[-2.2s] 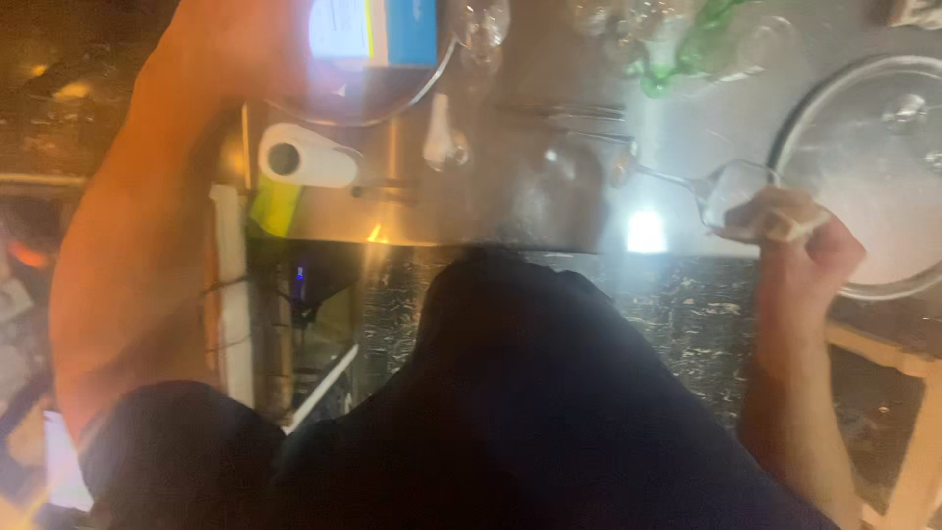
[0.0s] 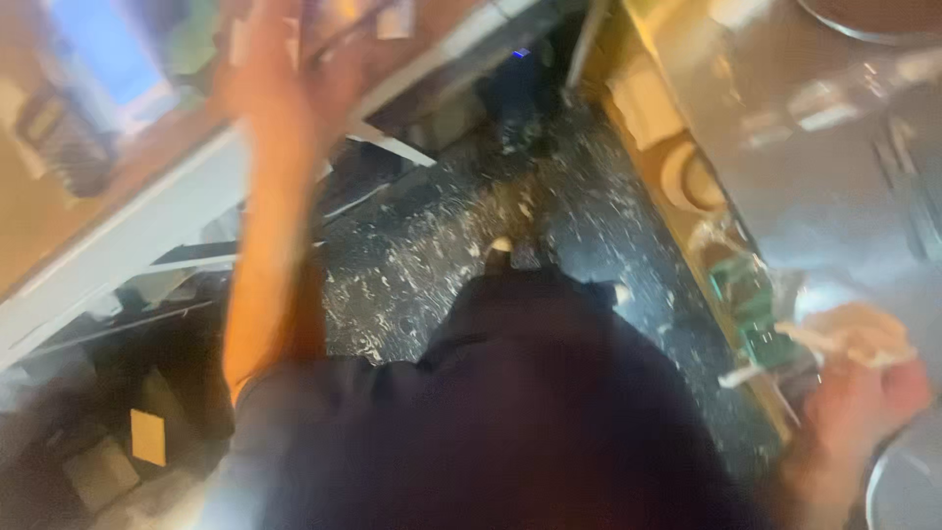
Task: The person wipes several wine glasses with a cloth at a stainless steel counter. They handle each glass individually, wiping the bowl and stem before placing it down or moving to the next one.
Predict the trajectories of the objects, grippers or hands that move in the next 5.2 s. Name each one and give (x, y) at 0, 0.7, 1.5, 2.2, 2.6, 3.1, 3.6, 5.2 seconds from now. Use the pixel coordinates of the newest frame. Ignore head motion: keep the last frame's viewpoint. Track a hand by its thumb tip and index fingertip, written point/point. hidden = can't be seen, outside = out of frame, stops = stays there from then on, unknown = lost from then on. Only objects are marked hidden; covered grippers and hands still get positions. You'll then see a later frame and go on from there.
beige wiping cloth: (851, 333) (616, 196) (583, 106) (587, 112) (591, 106) (666, 131) (663, 117) (620, 80)
clear wine glass: (787, 386) (544, 161) (555, 124) (569, 123) (554, 104) (546, 88) (565, 95) (571, 108)
left hand: (338, 93)/(320, 32) (451, 127)/(456, 125) (512, 117)/(509, 110) (526, 145)/(542, 117) (487, 105)/(496, 90) (447, 88)/(455, 72) (475, 80)/(472, 87) (545, 139)/(543, 144)
right hand: (853, 343)/(844, 331) (643, 207)/(620, 225) (564, 146)/(567, 103) (577, 141)/(561, 134) (653, 171)/(619, 154) (690, 156)/(720, 136) (697, 139)/(695, 105) (562, 125)/(558, 96)

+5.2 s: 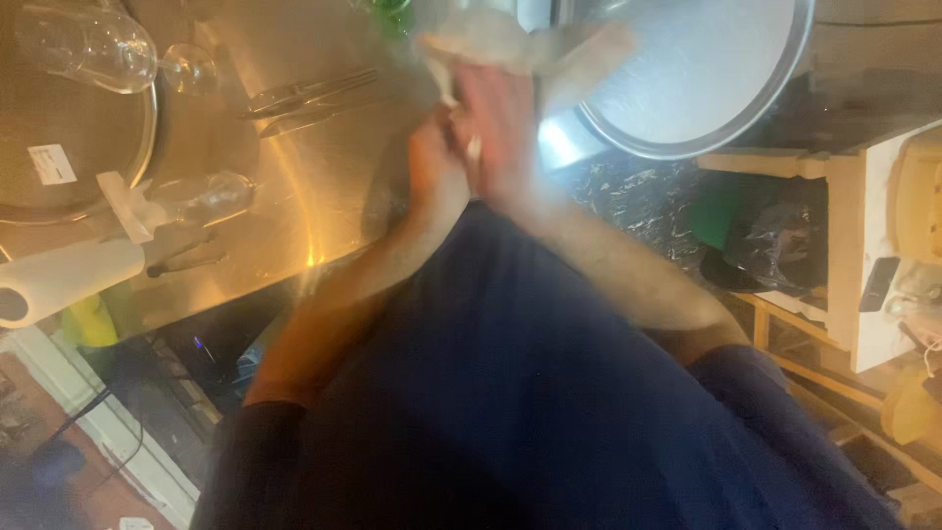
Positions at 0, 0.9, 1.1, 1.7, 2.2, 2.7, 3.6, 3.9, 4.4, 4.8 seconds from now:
beige wiping cloth: (515, 52) (477, 74) (479, 69) (468, 71) (510, 65) (492, 59) (624, 19) (537, 44) (515, 134) (580, 67)
clear wine glass: (478, 88) (519, 107) (516, 99) (511, 101) (509, 72) (521, 85) (495, 71) (484, 83) (474, 128) (454, 109)
left hand: (465, 122)/(463, 129) (505, 160)/(509, 178) (510, 144)/(498, 171) (493, 150)/(503, 176) (497, 109)/(491, 116) (510, 133)/(511, 156) (470, 117)/(449, 125) (454, 104)/(432, 123) (432, 140)/(420, 130) (434, 142)/(406, 158)
right hand: (462, 117)/(454, 82) (548, 39)/(496, 56) (548, 37)/(510, 51) (504, 48)/(486, 52) (528, 71)/(513, 57) (559, 27)/(498, 26) (648, 28)/(592, 7) (568, 80)/(545, 104) (549, 136)/(546, 156) (591, 94)/(581, 101)

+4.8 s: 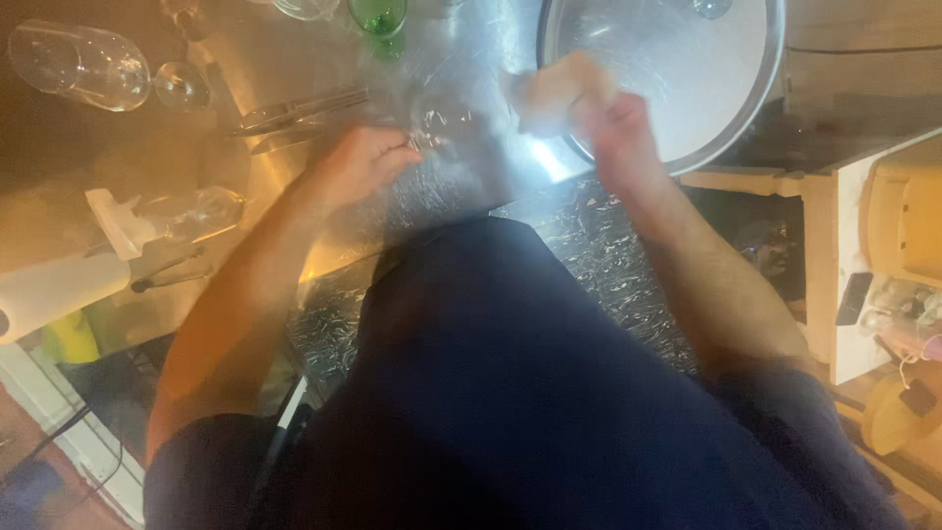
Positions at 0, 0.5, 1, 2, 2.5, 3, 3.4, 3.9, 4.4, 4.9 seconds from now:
beige wiping cloth: (562, 91) (460, 66) (442, 92) (471, 114) (441, 115) (463, 109) (446, 108) (446, 144) (556, 119) (456, 140)
clear wine glass: (442, 130) (467, 102) (467, 98) (530, 67) (483, 59) (519, 77) (504, 74) (416, 82) (287, 80) (417, 199)
left hand: (422, 161)/(394, 176) (466, 150)/(474, 177) (464, 141)/(467, 166) (475, 163)/(450, 126) (411, 142)/(407, 131) (433, 139)/(442, 133) (414, 126)/(422, 111) (411, 146)/(417, 110) (360, 120)/(367, 112) (412, 160)/(446, 156)
right hand: (573, 117)/(564, 123) (467, 119)/(474, 69) (508, 81)/(485, 116) (499, 84)/(479, 110) (476, 123)/(453, 102) (457, 130)/(451, 111) (465, 127)/(468, 127) (449, 147)/(449, 168) (580, 153)/(578, 134) (451, 146)/(433, 131)

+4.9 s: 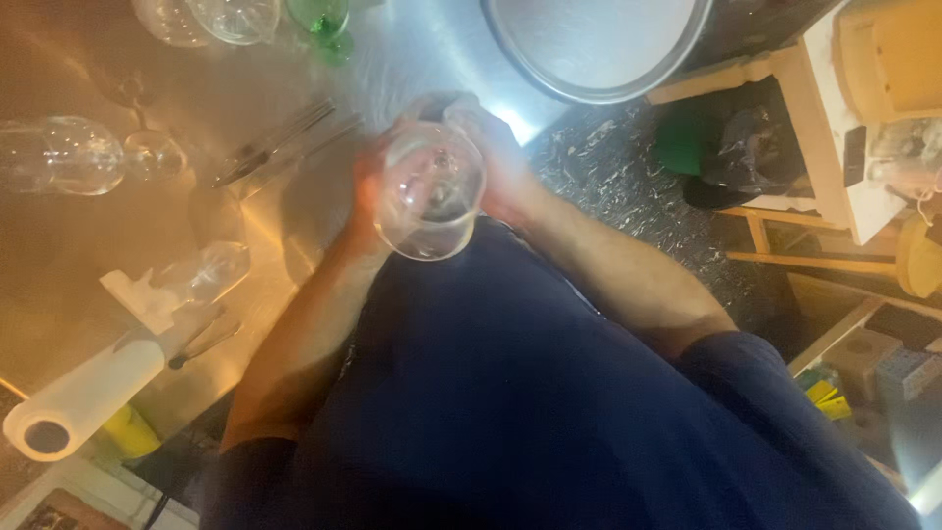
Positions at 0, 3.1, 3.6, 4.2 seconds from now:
beige wiping cloth: (449, 115) (494, 204) (454, 211) (414, 219)
clear wine glass: (430, 184) outside stops
clear wine glass: (77, 156) hidden (353, 193) (339, 172)
clear spray bottle with white trigger: (180, 284) (180, 284) (180, 284) (293, 289)
left hand: (411, 149)/(441, 136) (198, 152)/(185, 139) (414, 230)/(377, 210) (329, 294)/(306, 285)
right hand: (448, 121)/(423, 114) (491, 185)/(479, 174) (408, 232)/(412, 229) (400, 216)/(403, 214)

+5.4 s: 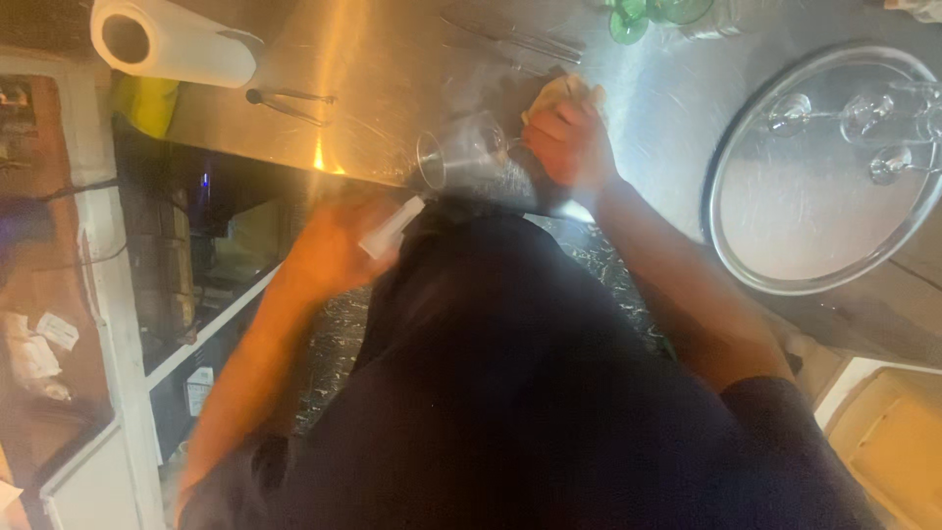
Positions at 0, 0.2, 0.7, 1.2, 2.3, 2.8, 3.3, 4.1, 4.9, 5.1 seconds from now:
beige wiping cloth: (562, 100) (545, 103) (537, 153) (608, 201) (732, 230) (746, 228) (726, 233) (702, 261) (701, 150) (691, 159)
clear wine glass: (478, 152) (477, 163) (558, 198) (677, 244) (793, 251) (806, 245) (790, 239) (664, 122) (731, 178) (750, 203)
clear spray bottle with white trigger: (380, 233) (367, 242) (317, 54) (361, 66) stops
bunch of metal cutlery: (518, 44) (518, 44) (518, 44) (518, 44) (653, 101) (645, 134) (632, 154) stops
left hand: (396, 250)/(402, 217) (384, 263)/(393, 221) (321, 54)/(288, 1) (353, 112)/(294, 55) (610, 153)/(630, 146) (610, 142)/(610, 139) outside (653, 169)/(657, 172) (697, 228)/(674, 249) (726, 265)/(686, 279)
right hand: (521, 136)/(529, 147) (533, 142)/(507, 125) (547, 204)/(554, 173) (626, 240)/(647, 225) (768, 256)/(762, 242) (787, 243)/(798, 241) (732, 261)/(733, 244) (731, 209)/(732, 195) (806, 151)/(777, 157) (832, 136)/(771, 146)

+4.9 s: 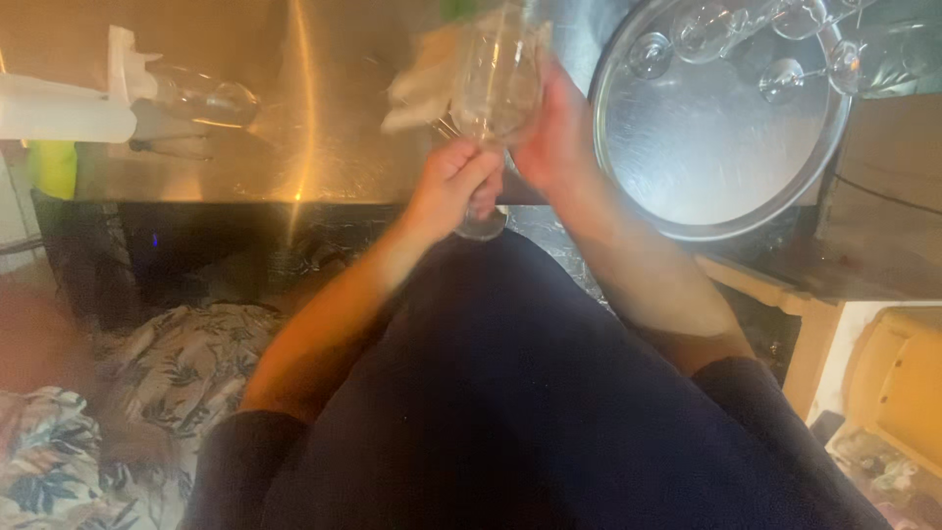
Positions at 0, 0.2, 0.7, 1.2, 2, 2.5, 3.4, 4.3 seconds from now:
beige wiping cloth: (434, 77) (440, 90) (496, 93) (495, 80) (341, 3) (380, 43) (412, 93) (340, 6)
clear wine glass: (493, 103) (503, 120) (460, 77) (476, 92) (364, 38) (328, 48) (376, 94) (368, 48)
left hand: (498, 166)/(483, 191) (484, 184)/(478, 213) (456, 129)/(438, 147) (459, 151)/(458, 169) (375, 111)/(378, 128) (300, 99)/(292, 94) (330, 101)/(333, 107) (382, 114)/(391, 129)
right hand: (537, 56)/(511, 68) (570, 37)/(502, 58) (537, 79)/(502, 59) (530, 74)/(507, 62) outside (378, 8)/(364, 28) (431, 176)/(423, 117) (338, 96)/(303, 63)

